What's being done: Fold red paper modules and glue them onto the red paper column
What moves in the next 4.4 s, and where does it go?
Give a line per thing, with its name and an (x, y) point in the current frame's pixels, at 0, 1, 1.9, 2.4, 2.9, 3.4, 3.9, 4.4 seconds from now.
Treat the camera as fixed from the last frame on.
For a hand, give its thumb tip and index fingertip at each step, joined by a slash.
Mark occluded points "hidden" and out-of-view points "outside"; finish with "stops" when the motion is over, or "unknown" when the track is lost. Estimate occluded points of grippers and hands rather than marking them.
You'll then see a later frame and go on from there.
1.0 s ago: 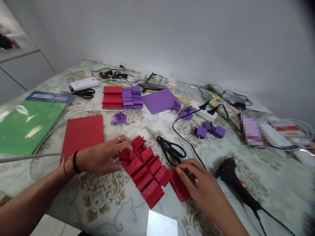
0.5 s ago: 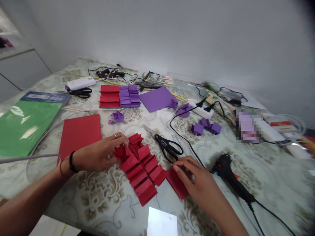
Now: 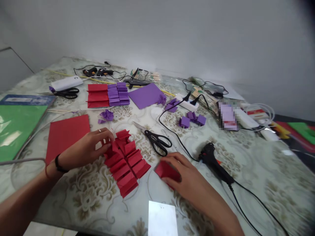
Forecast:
small folded red paper square: (166, 171) (165, 177) (170, 156) (176, 150) (161, 156) (157, 141) (141, 117) (141, 117)
cluster of folded red paper modules: (125, 163) (130, 169) (131, 169) (131, 168) (133, 166) (128, 161) (129, 164) (128, 165)
left hand: (111, 144)/(113, 146) (115, 156)/(114, 153) (119, 158)/(109, 154) (117, 155)/(107, 155) (117, 154)/(110, 154) (110, 147)/(117, 149) (112, 149)/(115, 153) (113, 157)/(119, 149)
right hand: (166, 176)/(159, 160) (164, 169)/(161, 164) (175, 156)/(174, 146) (178, 150)/(184, 148) (162, 156)/(165, 150) (163, 143)/(159, 135) (133, 148)/(130, 149) (122, 159)/(119, 157)

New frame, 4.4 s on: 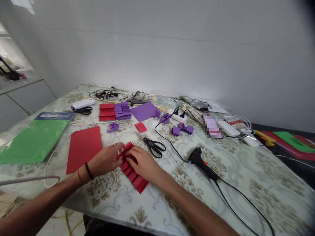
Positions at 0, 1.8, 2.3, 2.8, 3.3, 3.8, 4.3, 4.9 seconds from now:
red paper sheet: (85, 147) (91, 155) (89, 142) (106, 120) (145, 145) (158, 159) (151, 164) (154, 178)
cluster of folded red paper modules: (132, 168) (135, 166) (135, 166) (133, 164) (126, 140) stops
left hand: (120, 158)/(125, 151) (91, 151)/(89, 134) (83, 137)/(79, 132) (96, 118)/(94, 125) (134, 136)/(133, 147) (149, 161)/(150, 147) (150, 156)/(146, 149) (148, 162)/(150, 158)

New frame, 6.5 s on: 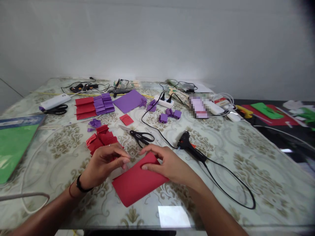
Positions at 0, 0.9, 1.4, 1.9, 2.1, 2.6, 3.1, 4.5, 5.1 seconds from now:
red paper sheet: (139, 180) (144, 182) (147, 194) (155, 199) (158, 191) (156, 176) (156, 187) (141, 163) (143, 171)
left hand: (130, 159)/(130, 159) (141, 185)/(144, 161) (141, 190)/(145, 164) (140, 188)/(143, 168) (139, 174)/(140, 170) (129, 152)/(130, 146) (133, 156)/(134, 150) (134, 157)/(136, 161) (132, 156)/(131, 143)
right hand: (142, 165)/(139, 156) (146, 167)/(147, 159) (148, 174)/(146, 165) (145, 171)/(144, 167) (146, 158)/(145, 155) (178, 158)/(164, 150) (161, 174)/(159, 172) (144, 148)/(143, 151) (139, 155)/(140, 156)

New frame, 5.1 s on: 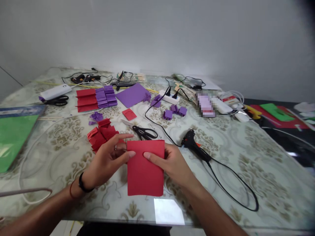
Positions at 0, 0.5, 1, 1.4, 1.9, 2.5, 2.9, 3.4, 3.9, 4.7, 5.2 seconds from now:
red paper sheet: (146, 168) (144, 171) (143, 168) (141, 169) (141, 171) (141, 172) (141, 170) (136, 158) (141, 151) (138, 139) (133, 134)
left hand: (134, 152)/(134, 139) (134, 153)/(137, 145) (133, 151)/(136, 143) (131, 148)/(133, 141) (131, 148)/(132, 141) (130, 148)/(133, 142) (129, 149)/(132, 141) (124, 141)/(125, 129) (134, 151)/(134, 148) (133, 151)/(132, 151) (133, 149)/(130, 147)
right hand: (142, 152)/(143, 152) (140, 156)/(140, 155) (145, 146)/(143, 149) (148, 143)/(147, 151) (149, 142)/(153, 154) (152, 140)/(147, 144) (154, 139)/(149, 144) (145, 148)/(144, 156) (149, 143)/(151, 153) (146, 145)/(159, 158) (146, 145)/(148, 150)

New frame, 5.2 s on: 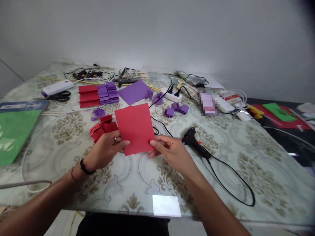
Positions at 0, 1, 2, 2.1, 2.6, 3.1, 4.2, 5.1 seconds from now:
red paper sheet: (135, 129) (142, 138) (140, 169) (139, 174) (137, 178) (129, 161) (132, 160) (143, 163)
right hand: (148, 140)/(149, 145) (153, 136)/(154, 147) (145, 155)/(144, 163) (143, 159)/(143, 167) (139, 161)/(138, 163) (157, 150)/(158, 153) (157, 149)/(156, 152) (150, 155)/(149, 157)

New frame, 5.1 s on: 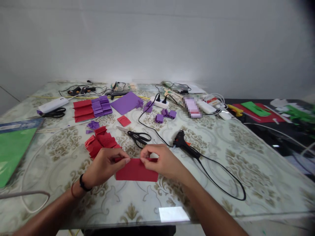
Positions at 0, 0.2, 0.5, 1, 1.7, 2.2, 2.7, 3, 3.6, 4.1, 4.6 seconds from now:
red paper sheet: (137, 170) (136, 172) (137, 173) (134, 177) (131, 171) (128, 168) (127, 173) (125, 167) (130, 172) (131, 168) (135, 176)
left hand: (129, 159)/(130, 163) (128, 159)/(129, 164) (127, 159)/(129, 163) (127, 159)/(128, 164) (123, 155)/(124, 158) (123, 154)/(123, 157) (123, 158)/(122, 162) (120, 155)/(118, 159) (122, 159)/(121, 163) (116, 154)/(114, 159) (124, 158)/(123, 162)
right hand: (143, 161)/(142, 163) (144, 159)/(144, 162) (142, 155)/(140, 156) (138, 161)/(137, 164) (139, 155)/(137, 157) (133, 154)/(132, 157) (139, 158)/(139, 162) (143, 149)/(143, 152) (136, 159)/(135, 163) (143, 152)/(143, 157) (134, 159)/(134, 163)

